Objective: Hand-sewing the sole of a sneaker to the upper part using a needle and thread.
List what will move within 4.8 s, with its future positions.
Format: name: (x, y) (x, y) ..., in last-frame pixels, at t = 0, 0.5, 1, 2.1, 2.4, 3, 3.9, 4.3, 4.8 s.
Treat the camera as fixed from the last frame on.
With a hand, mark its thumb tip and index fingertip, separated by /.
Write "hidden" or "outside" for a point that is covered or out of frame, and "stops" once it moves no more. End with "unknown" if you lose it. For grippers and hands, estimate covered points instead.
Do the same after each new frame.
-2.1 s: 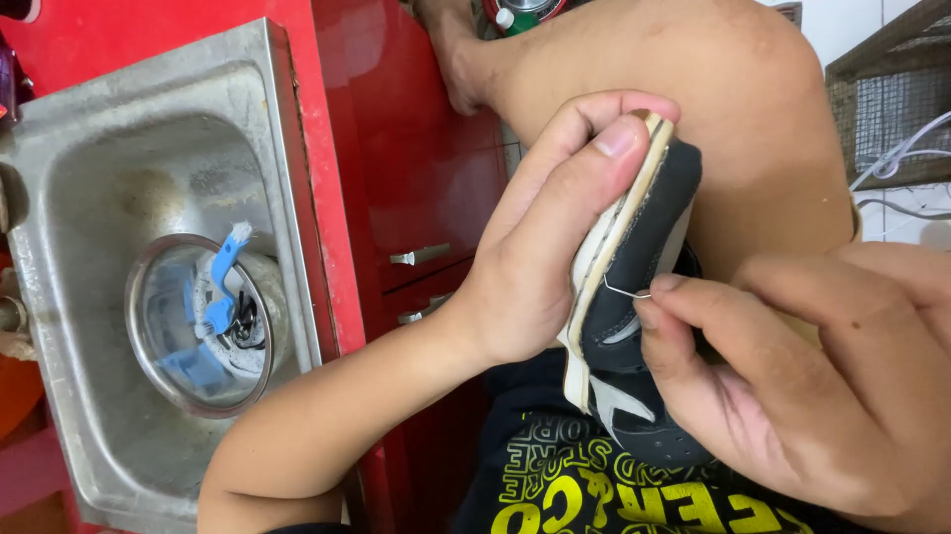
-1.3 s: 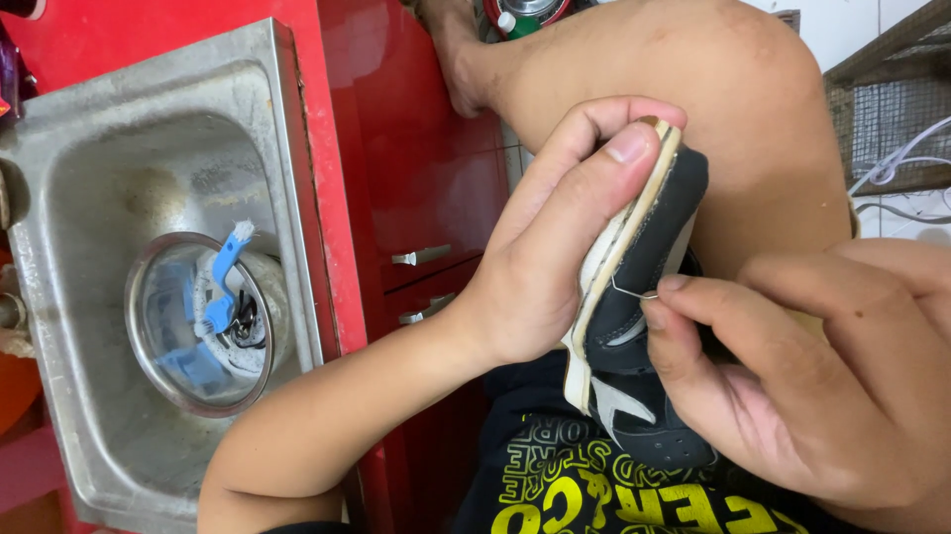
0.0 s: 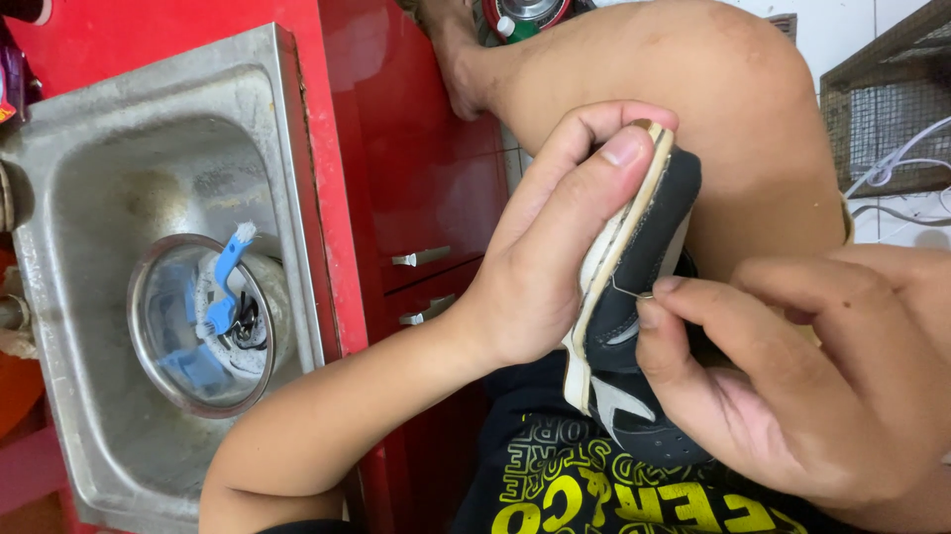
thin bent metal needle: (635, 294) (636, 293) (634, 286) (635, 289) (637, 288) (645, 275) (637, 289) stops
right hand: (654, 298)/(673, 286) (652, 292)/(669, 278) (655, 281)/(672, 272) (658, 300)/(672, 283) (666, 301)/(672, 283) (655, 269)/(684, 255) (659, 285)/(675, 275) (656, 277)/(676, 273) (659, 290)/(675, 274)

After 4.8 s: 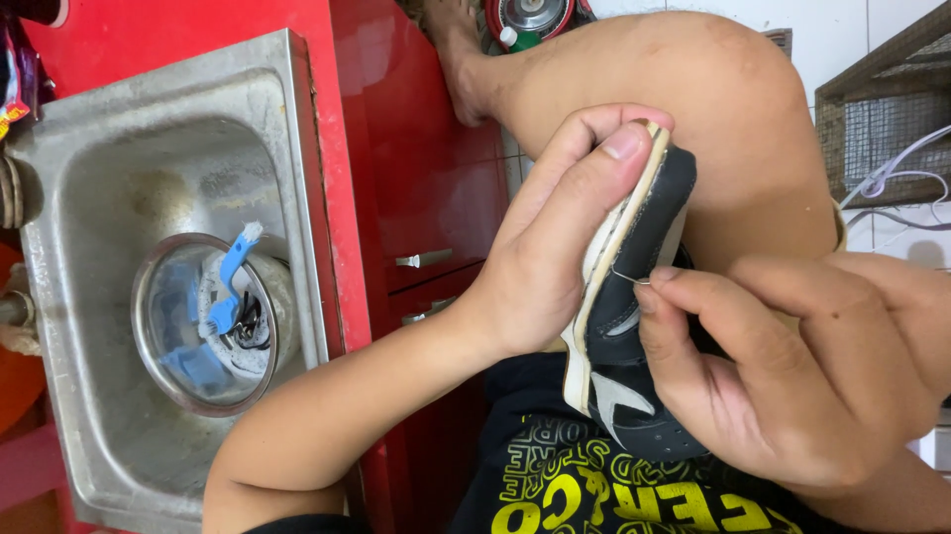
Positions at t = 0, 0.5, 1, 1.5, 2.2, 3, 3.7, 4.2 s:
right hand: (658, 287)/(674, 272) (664, 282)/(671, 282) (655, 277)/(665, 273) (653, 286)/(670, 273) (661, 292)/(682, 281) (657, 264)/(672, 273) (666, 279)/(679, 281) (669, 273)/(684, 278)

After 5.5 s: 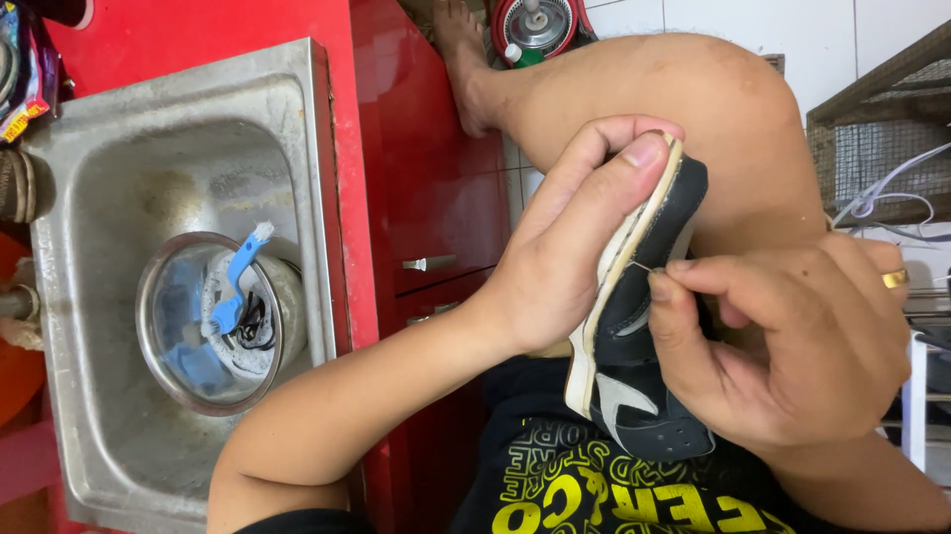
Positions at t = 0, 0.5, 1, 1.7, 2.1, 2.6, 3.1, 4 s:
thin bent metal needle: (651, 268) (652, 279) (650, 293) (660, 288) (665, 279) (668, 278) (670, 279) (709, 274)
left hand: (648, 149)/(680, 145) (653, 155)/(682, 146) (659, 165)/(688, 153) (659, 163)/(688, 152) (659, 163)/(688, 155) (660, 162)/(688, 155) (661, 165)/(690, 157) (651, 153)/(680, 146)
right hand: (667, 269)/(688, 268) (671, 282)/(698, 288) (671, 294)/(695, 302) (678, 287)/(707, 293) (677, 287)/(712, 292) (681, 283)/(720, 286) (684, 286)/(719, 287) (727, 269)/(740, 261)

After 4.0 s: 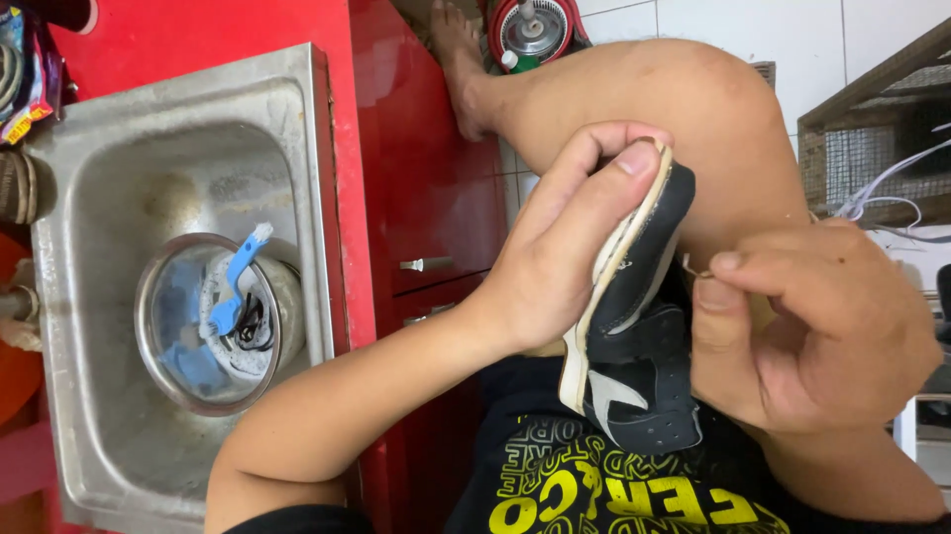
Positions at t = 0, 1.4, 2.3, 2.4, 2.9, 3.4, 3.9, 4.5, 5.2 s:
black and white sneaker: (630, 294) (626, 302) (628, 306) (628, 306) (624, 304) (616, 313) (621, 308) (630, 301) (631, 296)
thin bent metal needle: (697, 273) (651, 298) (677, 275) (680, 274) (683, 328) (649, 291) (664, 290) (718, 275) (782, 249)
left hand: (639, 156)/(667, 151) (652, 175)/(665, 155) (656, 174)/(671, 159) (654, 172)/(668, 160) (645, 170)/(662, 156) (648, 175)/(657, 156) (648, 174)/(660, 161) (645, 170)/(662, 155) (630, 154)/(662, 152)
right hand: (714, 268)/(726, 261) (649, 275)/(668, 266) (664, 273)/(687, 258) (664, 273)/(688, 263) (637, 278)/(663, 243) (655, 268)/(669, 269) (661, 268)/(681, 260) (695, 261)/(723, 289) (753, 250)/(731, 237)

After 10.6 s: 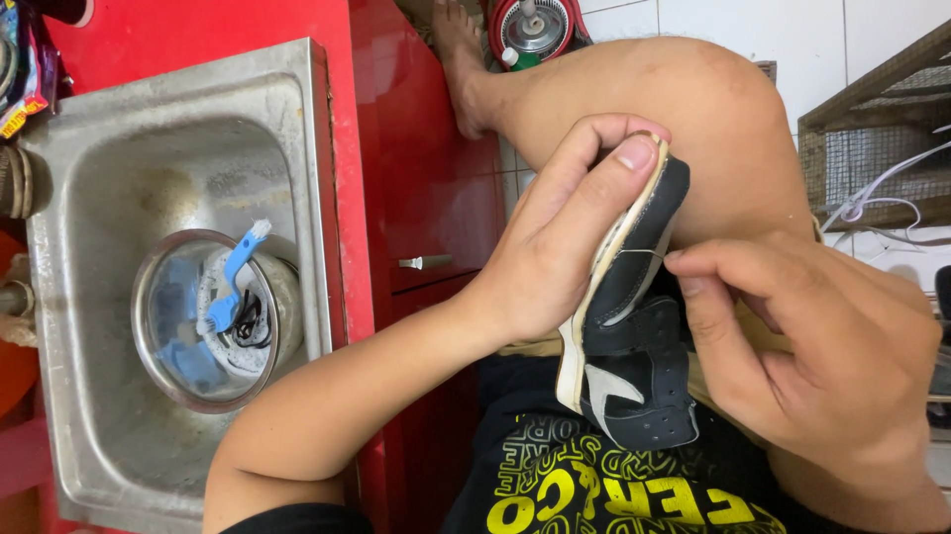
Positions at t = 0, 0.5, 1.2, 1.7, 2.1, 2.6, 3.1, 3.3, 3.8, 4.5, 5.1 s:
thin bent metal needle: (652, 251) (653, 253) (644, 269) (642, 269) (644, 265) (713, 224) (640, 274) (640, 273) (657, 246) (640, 275) (640, 265)
right hand: (691, 254)/(677, 261) (695, 256)/(680, 263) (694, 257)/(679, 260) (701, 251)/(669, 262) (715, 252)/(674, 259) (775, 222)/(751, 225) (697, 255)/(666, 271) (698, 254)/(668, 270) (718, 241)/(688, 253) (699, 261)/(668, 275) (701, 250)/(666, 265)

